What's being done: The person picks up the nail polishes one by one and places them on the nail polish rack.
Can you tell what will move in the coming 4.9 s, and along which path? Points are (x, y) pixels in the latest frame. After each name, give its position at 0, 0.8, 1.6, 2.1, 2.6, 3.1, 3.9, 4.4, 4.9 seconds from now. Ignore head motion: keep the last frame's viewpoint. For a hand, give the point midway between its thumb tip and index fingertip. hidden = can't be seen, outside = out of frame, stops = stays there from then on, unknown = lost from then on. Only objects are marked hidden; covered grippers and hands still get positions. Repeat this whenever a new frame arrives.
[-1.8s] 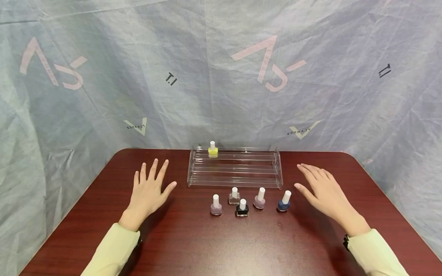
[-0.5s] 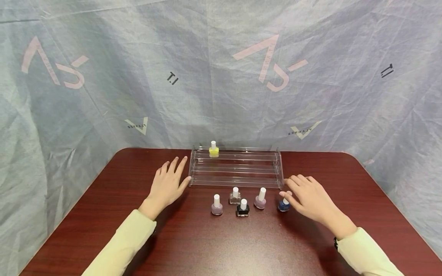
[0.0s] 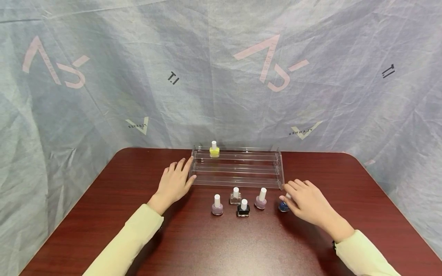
dark blue nail polish bottle: (284, 205) (284, 205) (284, 204) (284, 199) (282, 190) (280, 182) (271, 171) (266, 165) (262, 160)
right hand: (283, 194) (284, 197) (285, 197) (286, 193) (285, 185) (283, 177) (272, 165) (266, 159) (263, 153)

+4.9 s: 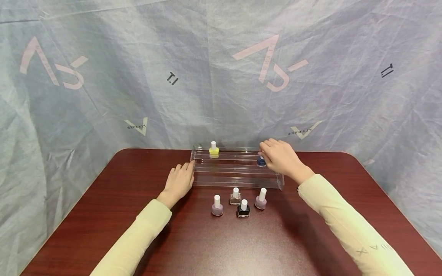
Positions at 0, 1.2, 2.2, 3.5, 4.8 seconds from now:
dark blue nail polish bottle: (261, 160) (252, 150) stops
right hand: (262, 153) (253, 143) (251, 140) stops

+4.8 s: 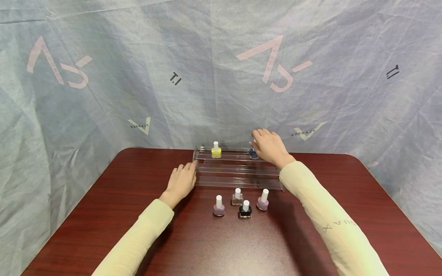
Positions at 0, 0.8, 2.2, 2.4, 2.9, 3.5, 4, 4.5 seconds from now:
right hand: (253, 141) (256, 145) (259, 175) (261, 182) (261, 190) (262, 194) stops

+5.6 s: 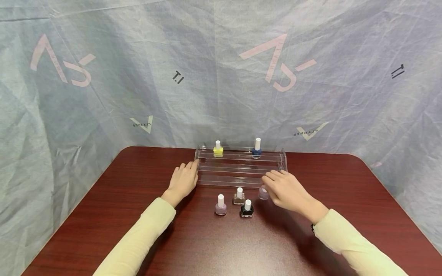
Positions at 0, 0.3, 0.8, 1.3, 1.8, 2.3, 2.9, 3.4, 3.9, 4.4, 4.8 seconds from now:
round lilac nail polish bottle: (264, 192) (262, 189) (256, 183) (251, 177) (243, 173) (237, 169) (231, 163) (227, 160) (224, 159) (219, 160) (218, 162)
right hand: (266, 185) (264, 182) (259, 177) (253, 171) (245, 166) (238, 162) (231, 155) (228, 152) (224, 151) (220, 152) (217, 155)

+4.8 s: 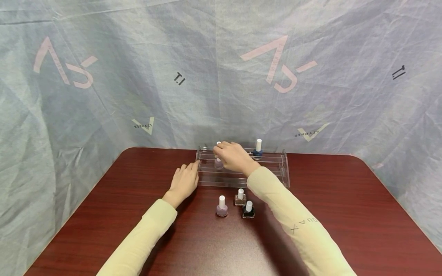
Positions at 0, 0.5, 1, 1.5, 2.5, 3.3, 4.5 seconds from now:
right hand: (218, 156) (217, 158) (215, 158) (215, 157) (217, 154) (227, 164) (238, 184)

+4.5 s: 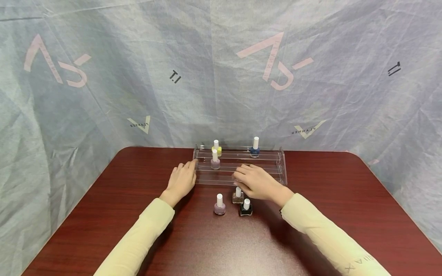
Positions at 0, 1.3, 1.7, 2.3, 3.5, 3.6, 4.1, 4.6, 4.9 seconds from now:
square taupe nail polish bottle: (238, 197) (238, 197) (238, 197) (239, 198) (242, 189) (244, 188) (247, 181) (252, 174) (253, 170)
right hand: (235, 183) (238, 193) (238, 193) (238, 193) (244, 184) (245, 183) (249, 177) (255, 170) (257, 165)

